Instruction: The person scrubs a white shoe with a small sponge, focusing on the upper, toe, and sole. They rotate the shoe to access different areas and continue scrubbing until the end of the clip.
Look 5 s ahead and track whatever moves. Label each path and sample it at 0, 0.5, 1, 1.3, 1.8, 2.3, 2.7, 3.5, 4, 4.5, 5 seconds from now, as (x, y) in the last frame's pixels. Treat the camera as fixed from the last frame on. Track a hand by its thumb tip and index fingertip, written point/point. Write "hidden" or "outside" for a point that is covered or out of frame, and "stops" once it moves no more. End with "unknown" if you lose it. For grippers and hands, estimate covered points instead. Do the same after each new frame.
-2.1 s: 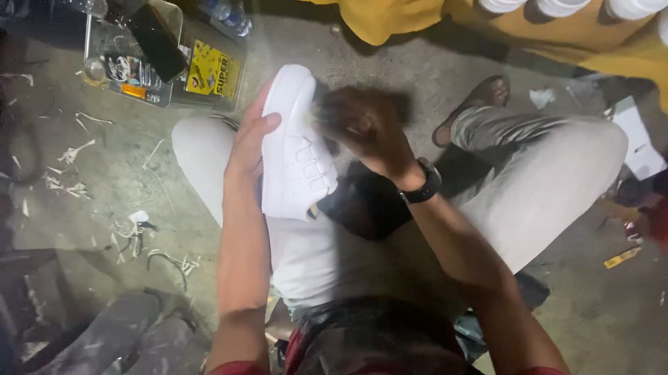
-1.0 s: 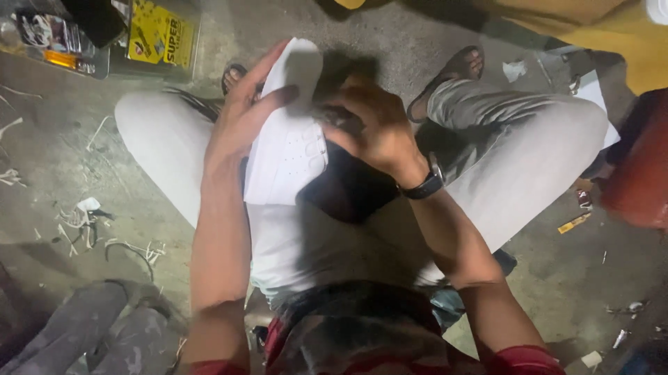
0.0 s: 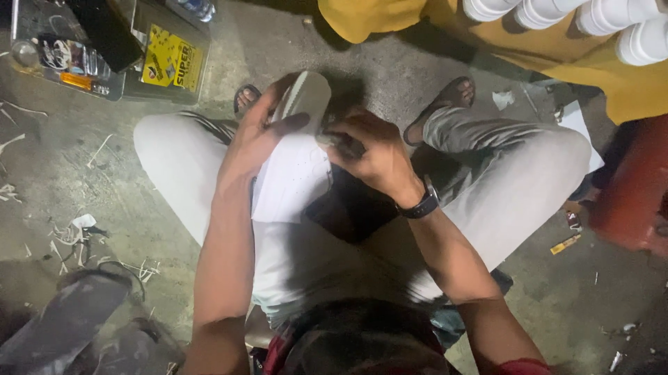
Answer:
white strap sneaker: (292, 156) (291, 155) (291, 154) (290, 154) (291, 156) (291, 155) (277, 142) (278, 141) (267, 140) (270, 141) (264, 138)
small beige sponge: (329, 140) (319, 152) (323, 147) (321, 148) (325, 144) (315, 148) (324, 143) (321, 139) (311, 145) (304, 150) (301, 158)
left hand: (308, 120)/(293, 78) (310, 130)/(299, 82) (299, 120)/(299, 74) (299, 121)/(301, 73) (300, 120)/(303, 74) (306, 122)/(306, 76) (272, 104)/(252, 60) (274, 109)/(247, 64) (248, 104)/(218, 68) (258, 112)/(230, 72) (249, 109)/(218, 70)
right hand: (327, 144)/(327, 131) (319, 157)/(311, 141) (319, 153)/(319, 135) (320, 156)/(318, 137) (323, 150)/(320, 134) (315, 154)/(313, 140) (317, 147)/(321, 131) (320, 140)/(321, 132) (306, 150)/(307, 133) (301, 149)/(304, 148) (305, 160)/(295, 156)

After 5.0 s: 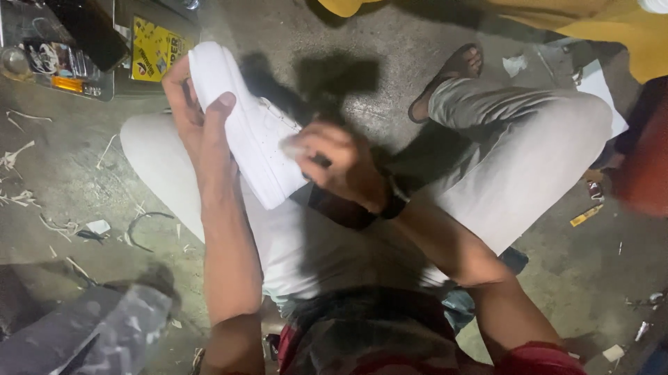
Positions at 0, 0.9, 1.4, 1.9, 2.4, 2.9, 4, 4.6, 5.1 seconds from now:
white strap sneaker: (250, 130) (249, 134) (249, 134) (254, 136) (267, 137) (268, 137) (260, 136) (252, 134) (249, 133)
small beige sponge: (293, 148) (295, 150) (303, 142) (294, 154) (307, 135) (291, 158) (295, 155) (293, 154) (298, 148)
left hand: (231, 100)/(194, 61) (227, 100)/(197, 64) (225, 102)/(194, 63) (235, 102)/(206, 63) (259, 109)/(230, 63) (264, 106)/(237, 62) (246, 102)/(217, 62) (232, 101)/(200, 64) (227, 100)/(197, 65)
right hand: (297, 150)/(287, 146) (293, 154)/(296, 152) (302, 146)/(307, 140) (296, 158)/(294, 155) (301, 141)/(321, 143) (292, 151)/(290, 165) (289, 159)/(292, 156) (293, 153)/(289, 153) (296, 154)/(294, 147)

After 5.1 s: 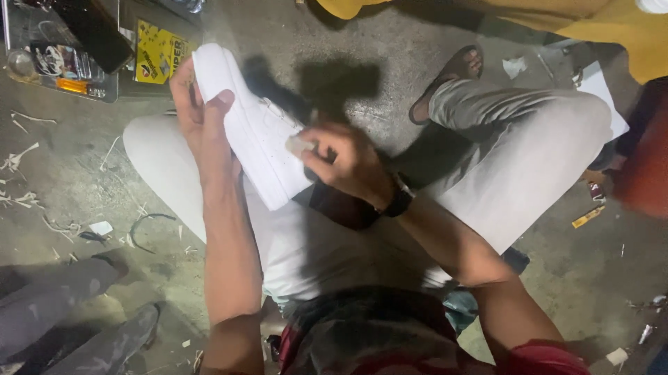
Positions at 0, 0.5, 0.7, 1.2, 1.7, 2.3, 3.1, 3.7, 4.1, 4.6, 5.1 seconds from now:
white strap sneaker: (250, 131) (260, 130) (265, 132) (276, 136) (268, 127) (250, 126) (251, 128) (255, 127) (257, 128) (252, 112) (248, 110)
small beige sponge: (300, 146) (301, 143) (285, 161) (293, 153) (299, 145) (309, 139) (315, 136) (307, 144) (305, 147) (375, 133) (343, 154)
left hand: (230, 99)/(200, 64) (233, 94)/(209, 62) (243, 97)/(218, 62) (272, 101)/(253, 65) (246, 96)/(218, 61) (210, 88)/(191, 56) (209, 89)/(195, 58) (219, 89)/(195, 63) (218, 88)/(196, 64) (193, 68)/(166, 58) (178, 66)/(188, 54)
right hand: (297, 152)/(296, 145) (304, 138)/(294, 133) (296, 163)/(283, 161) (299, 149)/(292, 146) (304, 141)/(297, 140) (304, 145)/(306, 132) (310, 140)/(309, 129) (308, 149)/(304, 137) (307, 148)/(302, 145) (370, 142)/(377, 134) (342, 168)/(338, 147)

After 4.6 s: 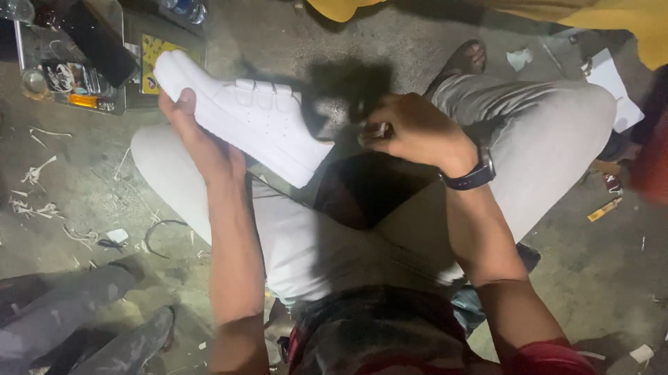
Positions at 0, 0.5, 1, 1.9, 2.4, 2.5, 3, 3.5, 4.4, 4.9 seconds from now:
white strap sneaker: (248, 119) (245, 117) (243, 114) (277, 94) (257, 93) (255, 95) (252, 96) (260, 100) (279, 100) (310, 91)
small beige sponge: (373, 133) (338, 157) (333, 158) (328, 140) (306, 141) (304, 143) (311, 147) (320, 159) (336, 140) (344, 138)
left hand: (188, 79)/(163, 71) (173, 79)/(185, 65) (165, 73)/(186, 63) (277, 110)/(306, 115) (269, 116)/(284, 114) (268, 116)/(283, 113) (277, 115)/(277, 115) (268, 109)/(279, 111) (263, 105)/(294, 113) (261, 113)/(299, 122)
right hand: (368, 143)/(374, 135) (337, 171)/(333, 150) (333, 163)/(326, 148) (329, 148)/(329, 133) (314, 151)/(308, 138) (307, 152)/(303, 136) (311, 151)/(305, 140) (318, 162)/(317, 156) (330, 147)/(332, 134) (338, 126)/(344, 124)

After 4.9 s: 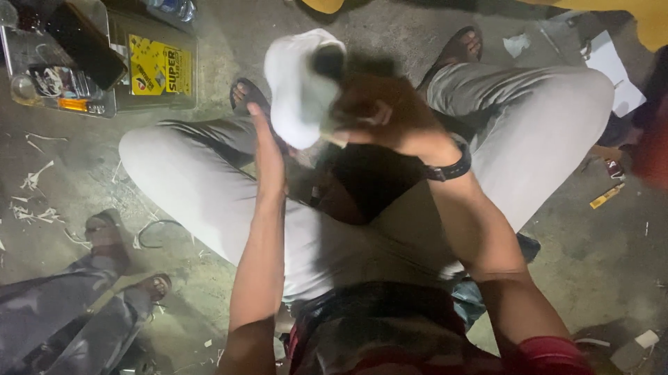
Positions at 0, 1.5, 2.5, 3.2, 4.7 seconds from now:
white strap sneaker: (300, 89) (294, 155) (307, 163) (297, 154) (299, 123)
small beige sponge: (334, 136) (296, 164) (307, 152) (333, 117) (319, 130)
left hand: (249, 114)/(290, 121) (250, 155)/(302, 124) (249, 156)/(306, 131) (220, 155)/(294, 126) (329, 161)/(269, 112)
right hand: (327, 124)/(334, 121) (297, 155)/(286, 159) (317, 144)/(293, 150) (328, 121)/(316, 106) (317, 139)/(318, 121)

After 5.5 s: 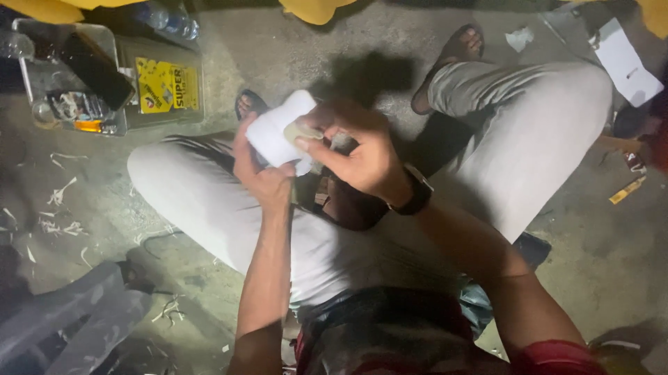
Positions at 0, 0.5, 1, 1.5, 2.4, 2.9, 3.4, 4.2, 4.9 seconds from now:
white strap sneaker: (282, 131) (280, 129) (278, 128) (269, 128) (266, 132) (267, 133) (275, 141) (286, 150) (281, 148)
small beige sponge: (302, 133) (294, 143) (302, 141) (293, 156) (289, 160) (279, 158) (295, 131) (304, 132) (285, 178)
left hand: (300, 171)/(252, 118) (294, 164)/(250, 116) (285, 161)/(244, 113) (271, 156)/(233, 113) (237, 128)/(226, 107) (240, 119)/(234, 107) (267, 83)/(268, 63) (293, 91)/(303, 82) (285, 90)/(285, 78)
right hand: (306, 141)/(307, 133) (291, 152)/(289, 139) (308, 142)/(301, 129) (288, 161)/(282, 156) (289, 164)/(291, 159) (281, 165)/(274, 160) (296, 139)/(292, 120) (305, 131)/(299, 129) (277, 174)/(278, 177)

